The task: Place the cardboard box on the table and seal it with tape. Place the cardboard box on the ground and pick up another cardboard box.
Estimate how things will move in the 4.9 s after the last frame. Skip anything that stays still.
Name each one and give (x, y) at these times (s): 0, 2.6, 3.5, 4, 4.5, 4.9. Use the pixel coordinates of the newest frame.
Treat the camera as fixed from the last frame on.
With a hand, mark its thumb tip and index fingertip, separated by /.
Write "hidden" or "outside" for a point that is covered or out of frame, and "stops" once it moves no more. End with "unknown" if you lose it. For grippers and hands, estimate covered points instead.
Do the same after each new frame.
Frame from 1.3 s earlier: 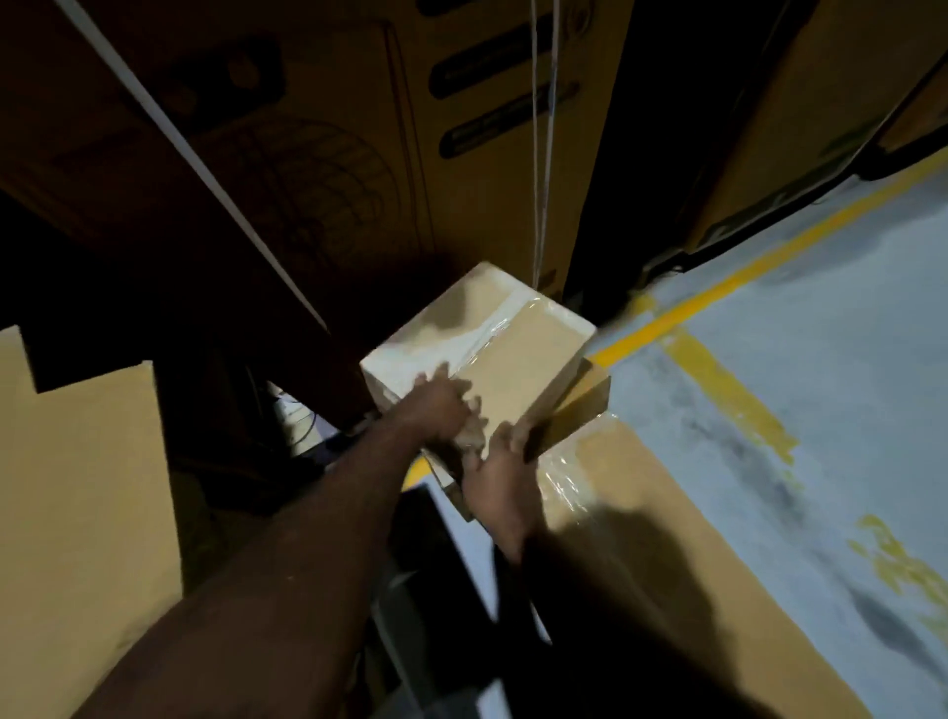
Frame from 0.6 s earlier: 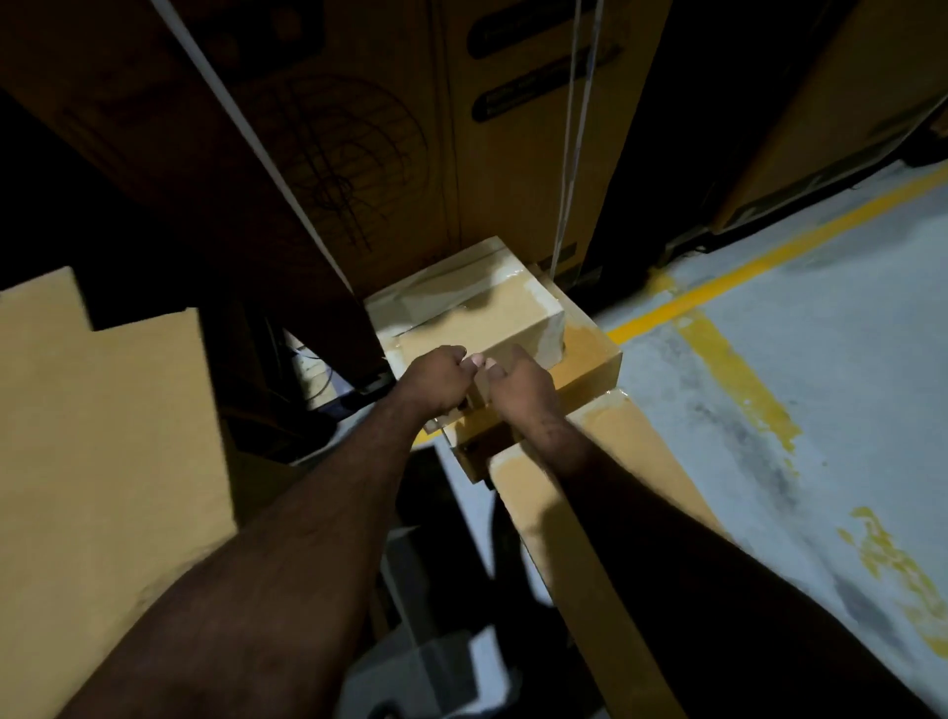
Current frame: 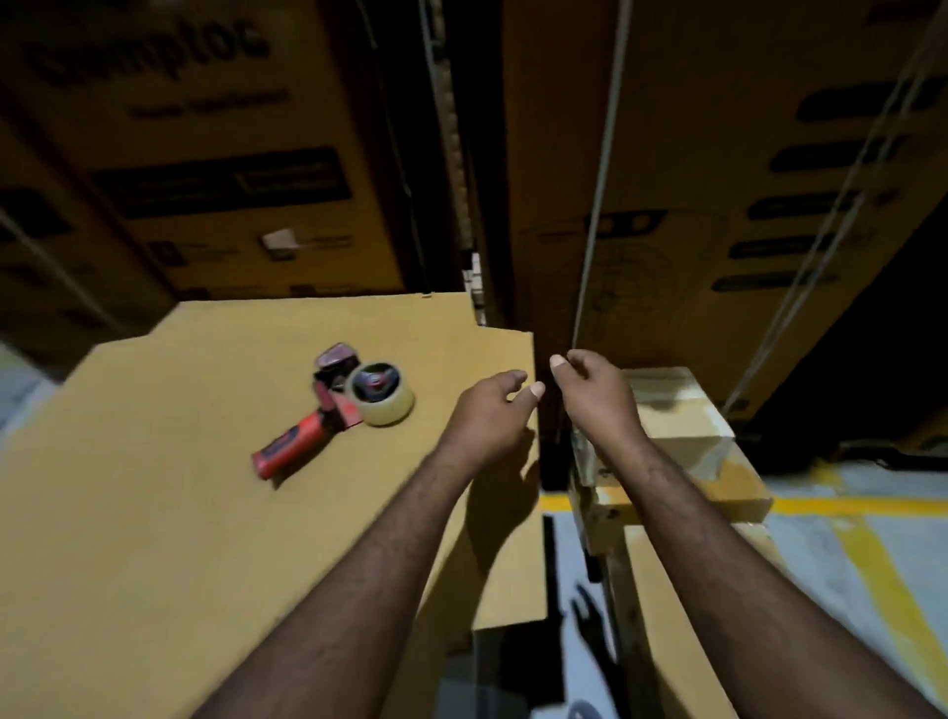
cardboard box with blue labels: hidden outside outside outside (89, 433) (88, 435)
left hand: (538, 383)/(522, 368) outside outside outside outside (57, 449)/(105, 389)
right hand: (556, 354)/(567, 348) outside outside outside (57, 450)/(134, 415) outside/(109, 419)

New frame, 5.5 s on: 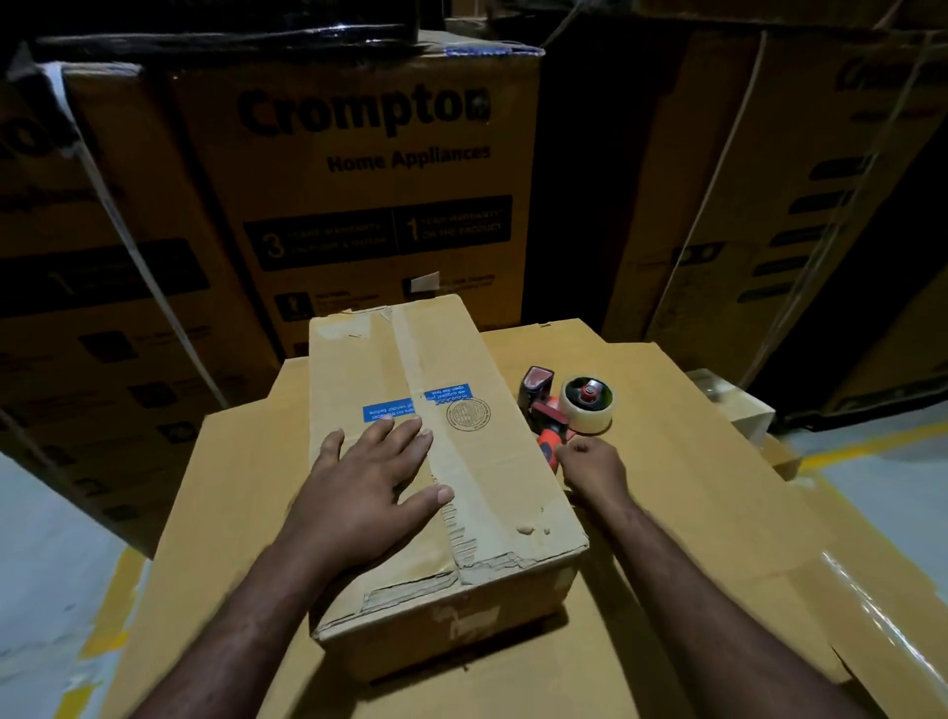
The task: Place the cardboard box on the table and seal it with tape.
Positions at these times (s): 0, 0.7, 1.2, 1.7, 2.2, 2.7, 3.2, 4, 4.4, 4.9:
red tape dispenser with tape roll: (560, 411) (594, 365) (528, 322) (485, 307) (443, 261) (441, 294) (436, 293) (424, 298) (415, 298) (419, 304)
left hand: (444, 483)/(431, 419) (491, 477)/(458, 418) (394, 321)/(438, 349) (403, 285)/(440, 322) (381, 273)/(391, 268) (372, 303)/(382, 316) (380, 300)/(389, 310) (382, 305)/(377, 312) (381, 307)/(386, 322) (383, 309)/(377, 325)
right hand: (559, 445)/(562, 466) (582, 381)/(579, 381) (516, 413)/(538, 356) (483, 400)/(505, 338) (425, 345)/(450, 283) (427, 360)/(445, 314) (430, 350)/(441, 303) (420, 352)/(425, 305) (407, 348)/(415, 299) (414, 364)/(412, 309)

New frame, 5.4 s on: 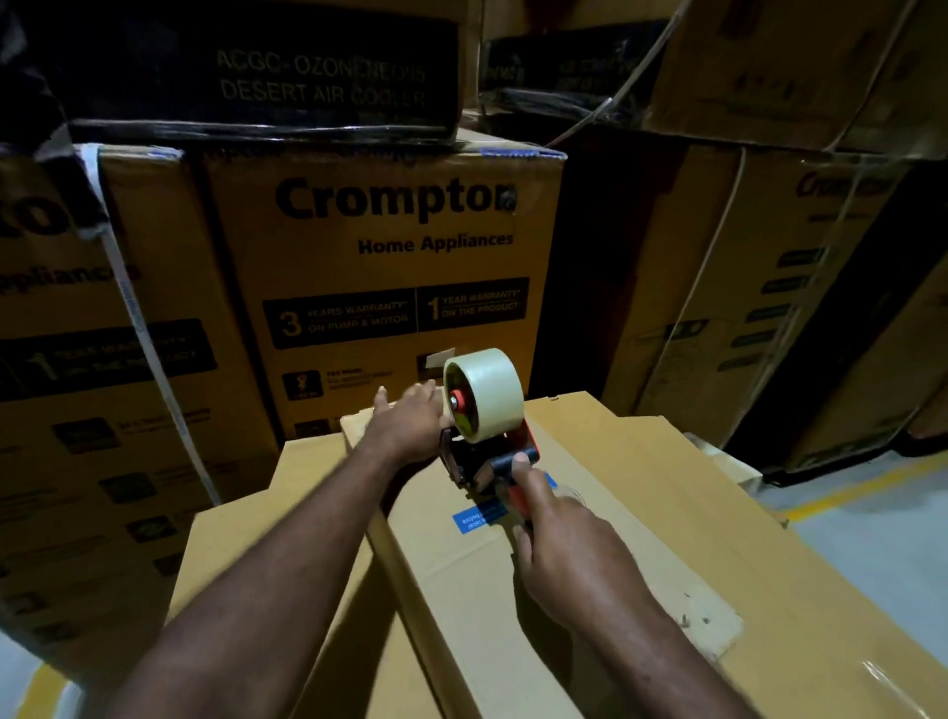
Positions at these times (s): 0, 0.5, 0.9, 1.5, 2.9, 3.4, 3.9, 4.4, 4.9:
cardboard box with blue labels: (511, 541) (506, 565) (511, 579) (508, 585) (531, 612) (549, 635) (539, 624) (546, 623) (535, 606)
red tape dispenser with tape roll: (487, 430) (509, 466) (575, 520) (622, 580) outside outside outside outside outside
left hand: (456, 415)/(442, 385) (444, 410)/(432, 382) (498, 460)/(482, 419) (501, 488)/(478, 444) (586, 579)/(557, 513) (655, 667)/(603, 554) (644, 681)/(589, 545) (650, 700)/(611, 591) (620, 698)/(595, 586)
right hand: (517, 512)/(517, 441) (551, 550)/(547, 475) (621, 634)/(624, 535) (678, 704)/(669, 589) outside outside outside outside outside

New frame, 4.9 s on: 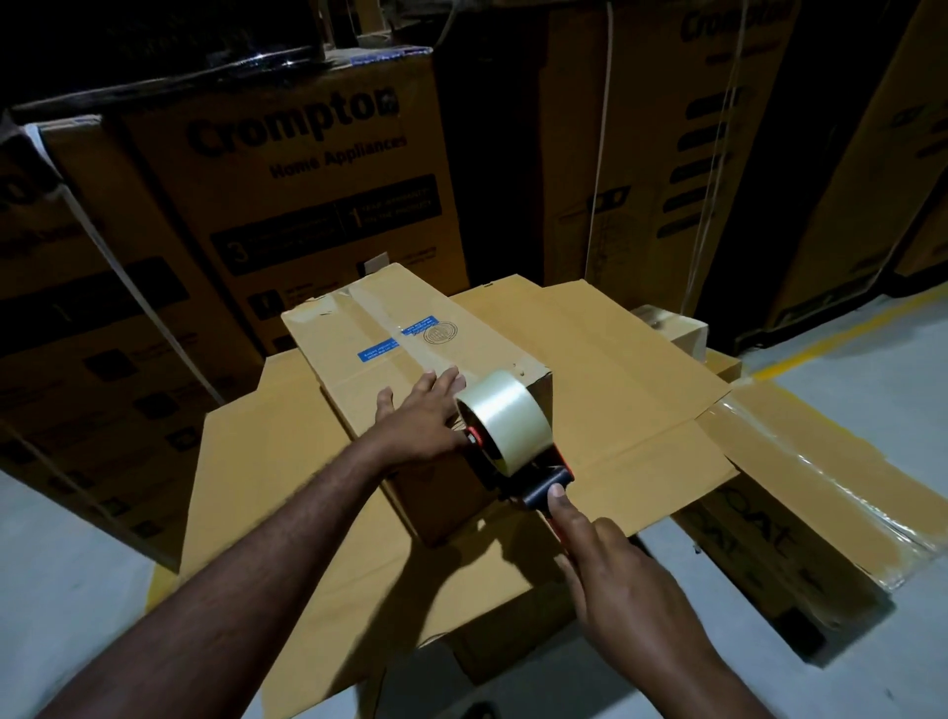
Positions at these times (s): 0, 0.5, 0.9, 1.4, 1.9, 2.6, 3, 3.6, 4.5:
cardboard box with blue labels: (415, 388) (414, 390) (420, 390) (419, 388) (447, 370) (453, 380) (458, 375) (449, 386) (440, 370)
red tape dispenser with tape roll: (512, 446) (503, 429) (516, 453) (595, 363) (486, 300) (415, 284) (423, 289) (386, 293) (309, 334)
left hand: (475, 432)/(466, 376) (463, 425)/(467, 376) (485, 440)/(471, 371) (486, 420)/(464, 376) (437, 433)/(448, 385) (398, 437)/(415, 389) (390, 422)/(398, 368) (302, 314)/(332, 347) (279, 378)/(280, 376)
right hand: (549, 550)/(578, 475) (541, 529)/(540, 449) (526, 543)/(536, 463) (615, 435)/(624, 373) (510, 365)/(520, 295) (440, 337)/(446, 279) (457, 339)/(452, 285) (437, 361)/(422, 291) (380, 405)/(351, 330)

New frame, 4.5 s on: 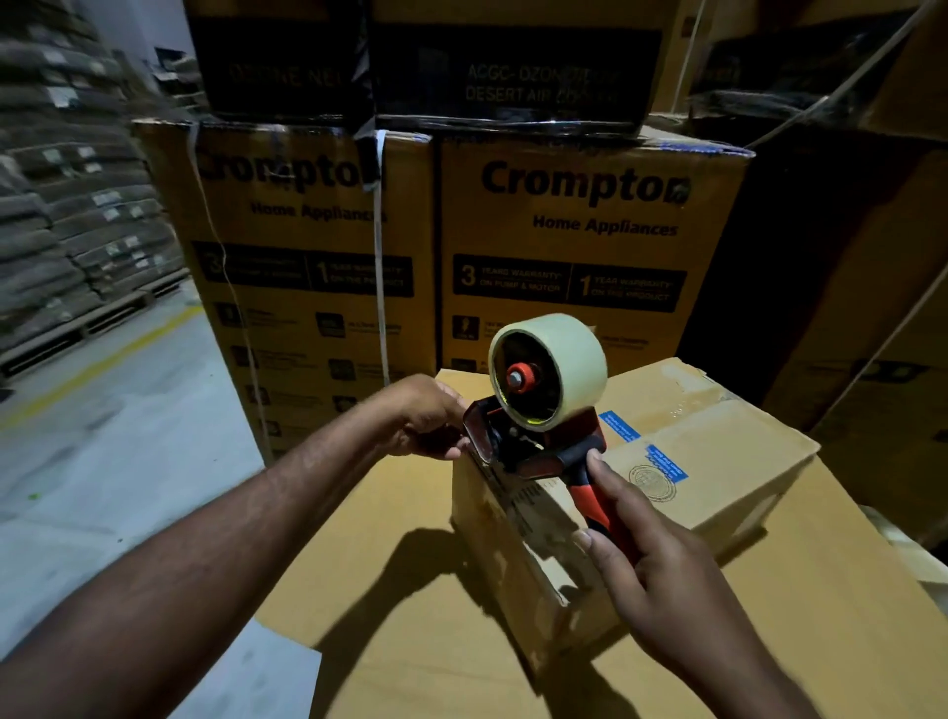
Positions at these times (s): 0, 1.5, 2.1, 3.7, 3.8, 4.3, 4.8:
red tape dispenser with tape roll: (541, 422) (490, 445) (491, 439) (506, 515) (530, 540) (540, 582) (586, 662)
left hand: (470, 429)/(472, 428) (455, 428)/(462, 431) (452, 444)/(471, 438) (456, 510)/(504, 464) (469, 515)/(518, 459) (524, 587)/(554, 515) (532, 613)/(587, 499)
right hand: (576, 537)/(593, 447) (517, 581)/(523, 472) (517, 540)/(525, 456) (555, 669)/(551, 556) (588, 698)/(593, 579) outside/(614, 622) outside

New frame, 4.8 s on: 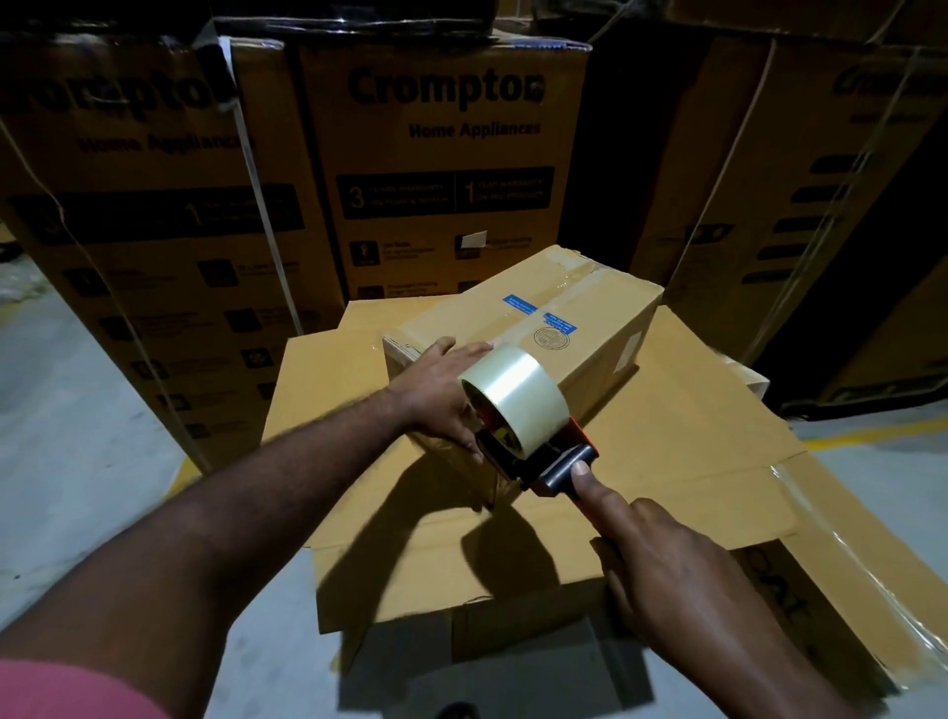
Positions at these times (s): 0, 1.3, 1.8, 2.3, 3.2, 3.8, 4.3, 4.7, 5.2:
cardboard box with blue labels: (530, 353) (529, 343) (535, 354) (534, 348) (476, 313) (499, 304) (511, 314) stops
red tape dispenser with tape roll: (526, 426) (537, 455) (547, 462) (639, 420) (442, 226) (407, 245) stops
left hand: (482, 451)/(506, 358) (496, 438)/(502, 373) (512, 439)/(503, 371) (537, 444)/(520, 378) (403, 380)/(381, 341) (371, 348)/(380, 349) (387, 323)/(359, 317) (374, 311)/(353, 309) (354, 304)/(347, 301)
right hand: (584, 536)/(598, 458) (561, 562)/(590, 492) (564, 564)/(577, 494) (679, 505)/(675, 444) (448, 289)/(465, 248) (410, 304)/(426, 268) stops

